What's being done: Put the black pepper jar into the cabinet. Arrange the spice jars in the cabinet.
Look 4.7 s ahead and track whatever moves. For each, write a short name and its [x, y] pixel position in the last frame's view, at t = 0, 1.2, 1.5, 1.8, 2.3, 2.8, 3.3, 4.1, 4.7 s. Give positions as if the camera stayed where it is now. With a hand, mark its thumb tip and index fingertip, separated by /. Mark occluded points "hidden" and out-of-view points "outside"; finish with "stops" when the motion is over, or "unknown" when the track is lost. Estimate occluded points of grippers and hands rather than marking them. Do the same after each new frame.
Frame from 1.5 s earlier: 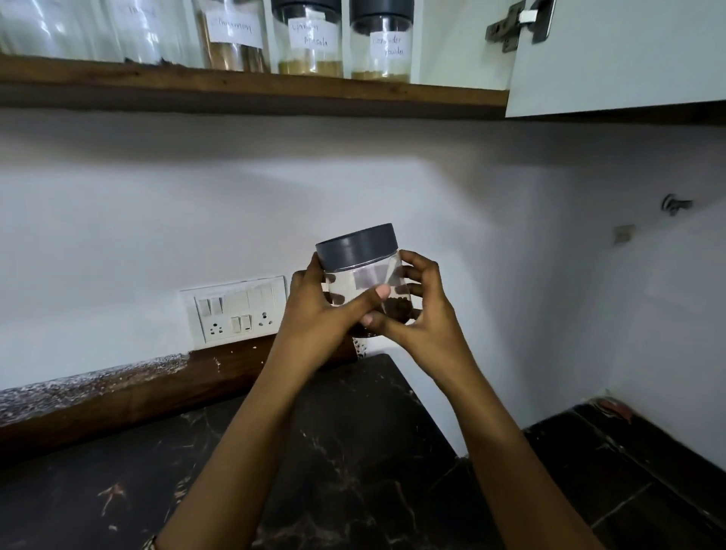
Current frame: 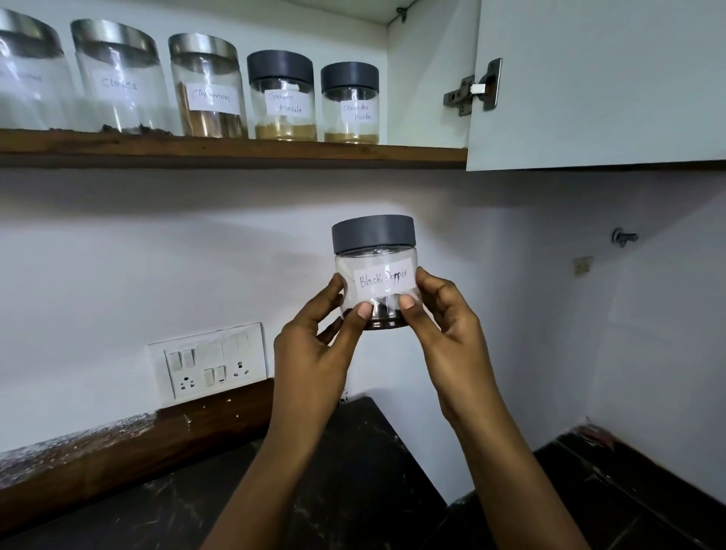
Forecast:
black pepper jar with grey lid: [377, 272] [409, 114] [403, 116] [400, 116] [402, 116] [410, 116] stops
left hand: [368, 304]/[347, 269] [423, 123]/[403, 122] [419, 126]/[397, 126] [414, 128]/[393, 122] [413, 132]/[398, 128] [328, 108]/[322, 84] outside outside outside
right hand: [399, 292]/[411, 263] [428, 125]/[427, 114] [421, 130]/[423, 124] [417, 133]/[420, 128] [419, 135]/[428, 131] [358, 113]/[358, 78] outside outside outside

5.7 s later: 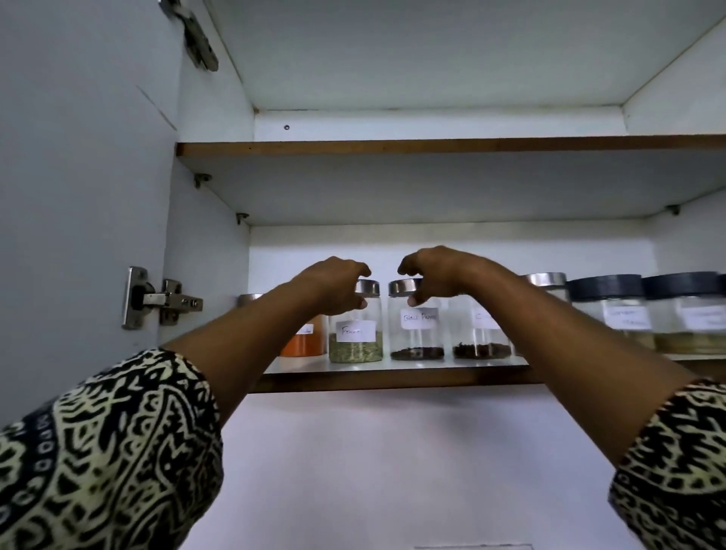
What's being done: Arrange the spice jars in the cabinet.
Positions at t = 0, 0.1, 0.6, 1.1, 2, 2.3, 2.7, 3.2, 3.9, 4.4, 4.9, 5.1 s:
black pepper jar with steel lid: [416, 320] [415, 320] [392, 322] [386, 323] [394, 321] stops
cloves jar with steel lid: [481, 321] [481, 321] [481, 321] [481, 321] [481, 321] [476, 318] [447, 320] [431, 321] stops
cinnamon jar with steel lid: [547, 306] [547, 306] [547, 306] [547, 306] [547, 306] [530, 316] [487, 319] [470, 320] stops
garam masala jar with grey lid: [613, 315] [613, 315] [613, 315] [613, 315] [613, 315] [613, 315] [613, 315] [613, 315] [613, 315] [613, 315] [594, 317] [561, 318]
coriander powder jar with grey lid: [687, 314] [687, 314] [687, 314] [687, 314] [687, 314] [687, 314] [687, 314] [687, 314] [687, 314] [687, 314] [667, 314] [626, 316]
left hand: [366, 300]/[370, 267] [366, 304]/[369, 274] [352, 308]/[356, 283] [348, 309]/[353, 286] [513, 281]/[494, 254] [485, 289]/[483, 276] [451, 307]/[454, 282] [435, 308]/[438, 285] [439, 294]/[444, 261] [631, 269]/[620, 243] [614, 300]/[597, 283] [577, 303]/[565, 289]
right hand: [407, 302]/[399, 267] [412, 305]/[401, 272] [388, 312]/[378, 282] [383, 314]/[375, 286] [543, 283]/[521, 257] [542, 304]/[520, 274] [496, 309]/[483, 283] [480, 312]/[470, 291] [492, 292]/[474, 262] [654, 268]/[632, 243] [673, 306]/[652, 284] [631, 310]/[612, 286]

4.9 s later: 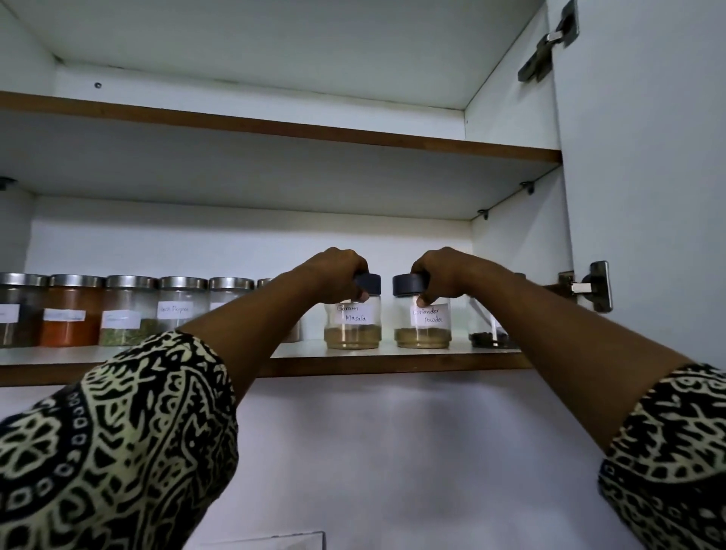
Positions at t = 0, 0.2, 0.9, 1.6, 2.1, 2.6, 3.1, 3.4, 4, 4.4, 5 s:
black pepper jar with grey lid: [495, 315] [495, 315] [495, 315] [495, 315] [495, 315] [495, 315] [495, 315] [495, 315] [488, 311] [442, 313] [414, 312]
garam masala jar with grey lid: [353, 312] [336, 311] [321, 313] stops
coriander powder jar with grey lid: [422, 311] [398, 311] [364, 313] [366, 312] [366, 312] [366, 312] [366, 312] [366, 312] [366, 312] [368, 313] [378, 316]
left hand: [366, 295]/[364, 278] [345, 298]/[346, 283] [324, 299]/[329, 287] [210, 286]/[220, 266] [221, 291]/[228, 278] [264, 278]/[274, 243] [281, 298]/[296, 282] [421, 277]/[420, 241] [420, 280]/[414, 257] [364, 297]/[368, 283] [400, 283]/[393, 253]
right hand: [417, 303]/[415, 282] [393, 305]/[391, 282] [360, 311]/[363, 291] [274, 288]/[267, 263] [269, 298]/[266, 281] [318, 252]/[311, 222] [420, 260]/[414, 234] [511, 266]/[501, 243] [500, 302]/[493, 278] [445, 304]/[442, 286] [415, 308]/[414, 289]

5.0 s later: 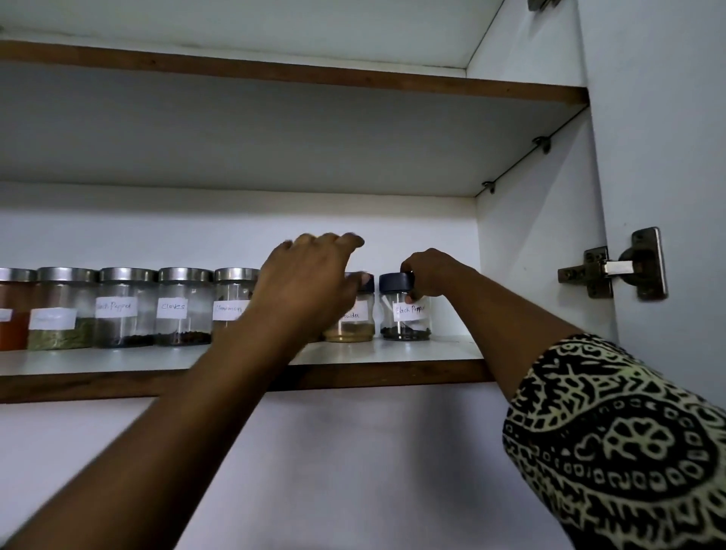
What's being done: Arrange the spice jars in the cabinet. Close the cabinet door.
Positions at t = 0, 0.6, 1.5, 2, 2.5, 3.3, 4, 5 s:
wooden cabinet door with chipped spot: [661, 187] [661, 187] [661, 187] [661, 187] outside outside [421, 104] [383, 81]
left hand: [369, 267]/[363, 229] [342, 407]/[323, 339] [342, 430]/[321, 349] unknown
right hand: [404, 301]/[404, 278] [405, 303]/[406, 285] [397, 316]/[402, 293] unknown

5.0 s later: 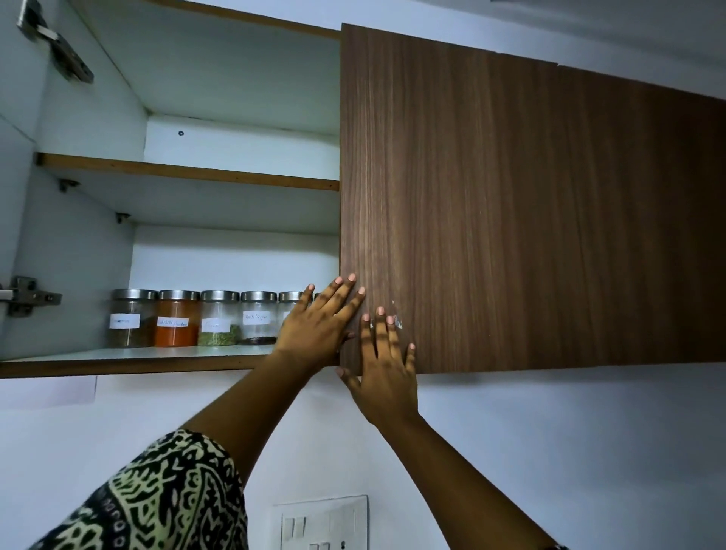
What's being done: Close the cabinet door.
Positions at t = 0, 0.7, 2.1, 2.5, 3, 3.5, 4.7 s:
wooden cabinet door with chipped spot: [459, 210] [458, 178] [458, 178] [467, 202] [467, 217] [461, 220] [474, 222]
plain wooden cabinet door: [18, 170] [18, 170] [126, 136] [169, 179] [174, 190] [175, 195] [186, 208]
left hand: [357, 329]/[360, 281] outside outside [338, 291]/[304, 220] [333, 291]/[325, 249] [333, 295]/[324, 256] [330, 355]/[314, 322]
right hand: [339, 363]/[369, 312] [32, 212]/[55, 171] [75, 56]/[29, 5] [364, 246]/[348, 194] [362, 293]/[373, 258] [355, 298]/[365, 265] [354, 352]/[366, 322]

